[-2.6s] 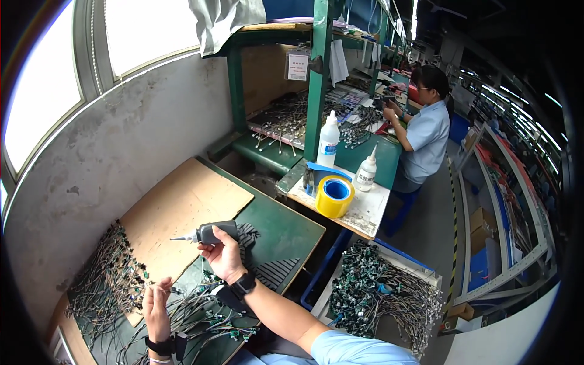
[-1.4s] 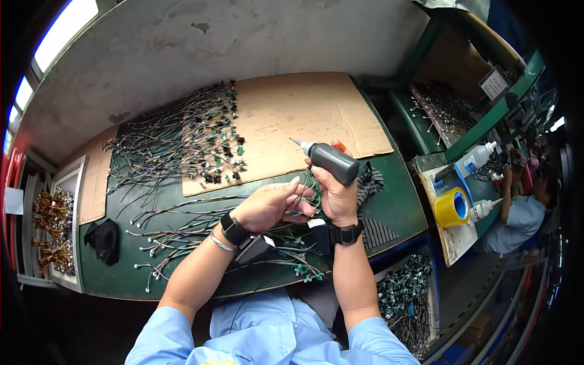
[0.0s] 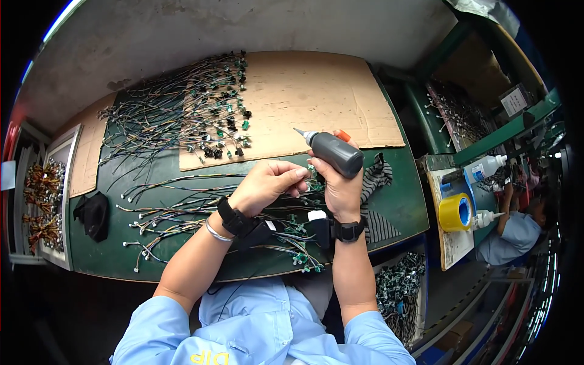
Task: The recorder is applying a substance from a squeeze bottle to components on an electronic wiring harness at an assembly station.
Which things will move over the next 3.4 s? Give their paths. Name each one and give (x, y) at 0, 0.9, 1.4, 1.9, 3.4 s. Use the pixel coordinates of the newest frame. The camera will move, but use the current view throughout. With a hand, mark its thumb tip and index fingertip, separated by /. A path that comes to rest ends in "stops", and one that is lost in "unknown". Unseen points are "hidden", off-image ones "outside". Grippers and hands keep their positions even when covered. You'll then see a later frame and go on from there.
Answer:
dark squeeze bottle with nozzle: (335, 153) (357, 164) (370, 171) (360, 173) (360, 175)
wiring harness with small circuit boards: (306, 178) (302, 165) (290, 159) stops
left hand: (303, 172)/(309, 176) (298, 166)/(302, 167) (293, 162)/(295, 164) stops

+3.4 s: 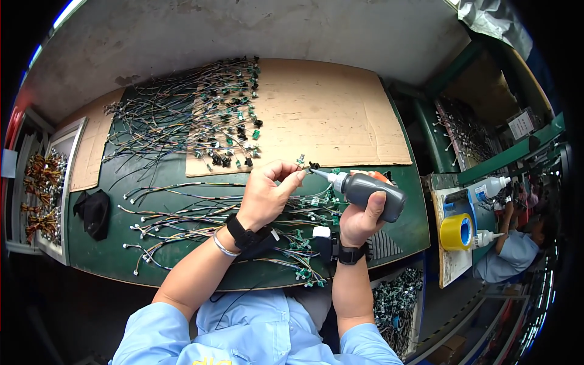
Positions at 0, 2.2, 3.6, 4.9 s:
right hand: (382, 197)/(378, 175) (383, 196)/(379, 173) (394, 202)/(383, 173) (395, 196)/(380, 172)

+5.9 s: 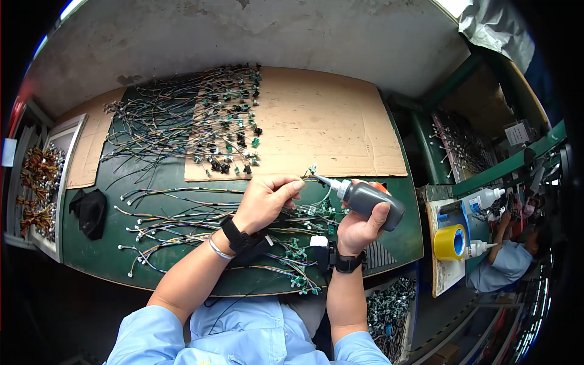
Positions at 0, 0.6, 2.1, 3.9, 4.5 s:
dark squeeze bottle with nozzle: (371, 203) (376, 202) (352, 184) (366, 205) (365, 205)
wiring harness with small circuit boards: (302, 179) (303, 178) (294, 192) (280, 182) (280, 183)
left hand: (301, 184)/(304, 185) (301, 184)/(304, 185) (315, 197)/(316, 197) (303, 187)/(303, 187) (303, 188)/(303, 187)
right hand: (389, 207)/(376, 183) (399, 207)/(382, 182) (334, 189)/(359, 163) (377, 209)/(372, 184) (379, 209)/(371, 184)

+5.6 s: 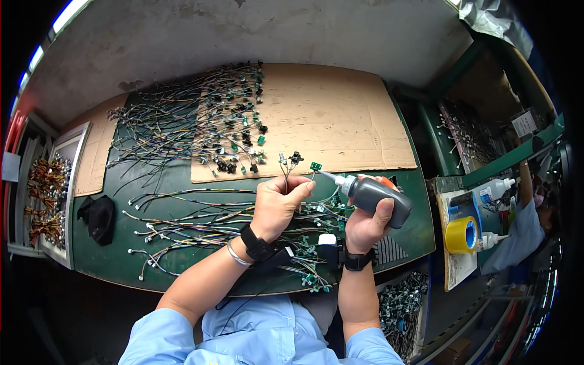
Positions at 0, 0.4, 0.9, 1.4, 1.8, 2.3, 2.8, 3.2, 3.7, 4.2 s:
dark squeeze bottle with nozzle: (378, 200) (377, 200) (379, 179) (356, 176) (361, 178) (356, 181) (351, 183) (353, 189) (356, 190) (365, 185)
wiring harness with small circuit boards: (287, 180) (287, 179) (291, 181) (297, 183) (295, 173) hidden (191, 37) (247, 66) (249, 69) (242, 63)
left hand: (312, 185)/(311, 184) (312, 184)/(311, 182) (313, 186)/(314, 188) (316, 190)/(317, 187) (299, 179)/(309, 177) unknown
right hand: (391, 202)/(383, 178) (392, 204)/(383, 178) (382, 178)/(383, 162) (341, 181)/(360, 155) (345, 180)/(369, 159) unknown

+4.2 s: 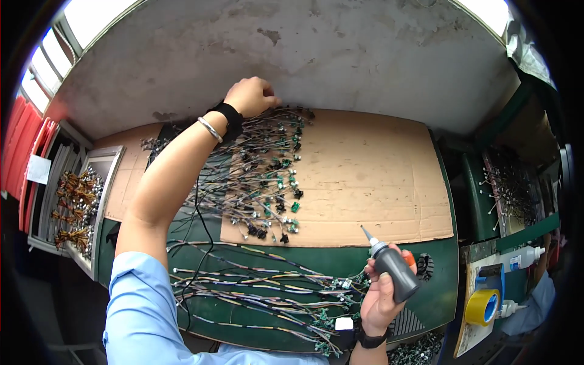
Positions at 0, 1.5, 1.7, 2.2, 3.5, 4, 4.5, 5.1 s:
dark squeeze bottle with nozzle: (394, 271) (435, 335) (426, 346) (433, 359) outside (426, 354) (403, 322) (398, 316)
gray and black striped cloth: (407, 306) (407, 306) (399, 292) (422, 315) (405, 360) (423, 362) stops
bunch of wiring harnesses: (265, 290) (265, 290) (265, 290) (265, 290) (265, 290) (265, 290) (275, 276) (275, 263)
left hand: (276, 101)/(268, 97) (367, 291)/(367, 273) (418, 261)/(430, 246) (418, 275)/(427, 275) (396, 310)/(400, 316) (365, 302)/(368, 282) (333, 300)/(348, 291) (250, 291)/(252, 287)
right hand: (386, 273)/(405, 248) (447, 343)/(443, 328) (436, 352)/(437, 335) outside/(446, 346) (358, 364)/outside (430, 360)/(432, 341) (414, 327)/(411, 306) (412, 323)/(407, 300)

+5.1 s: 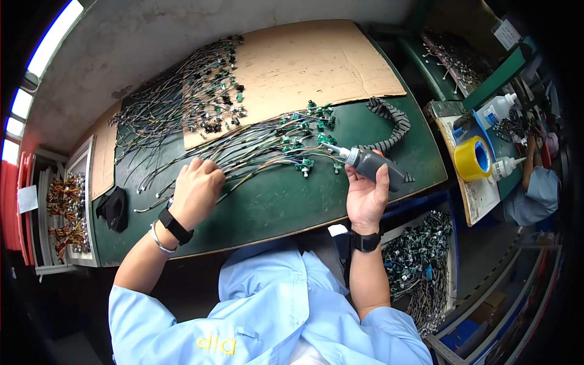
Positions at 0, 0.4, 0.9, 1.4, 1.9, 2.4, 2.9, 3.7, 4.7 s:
dark squeeze bottle with nozzle: (374, 167) (383, 170) (389, 173) (381, 161) (316, 95) (315, 105) (310, 105) (299, 116) (289, 116)
bunch of wiring harnesses: (237, 155) (218, 163) stops
wiring harness with small circuit boards: (297, 155) (308, 154) (290, 105) (285, 134) (281, 130) (283, 125) (282, 136) (270, 139) (279, 164)
left hand: (219, 184)/(219, 178) (301, 166)/(304, 155) (289, 101)/(292, 101) (285, 137)/(301, 136) (281, 126)/(295, 121) (279, 125)/(285, 119) (272, 134)/(279, 121) (264, 138)/(276, 130) (279, 145)/(290, 156)
right hand: (391, 167)/(377, 150) (401, 173)/(382, 155) (406, 176)/(388, 156) (388, 165)/(382, 142) (307, 101)/(316, 77) (298, 116)/(314, 87) (297, 113)/(314, 86) (285, 120)/(301, 97) (280, 134)/(282, 95)

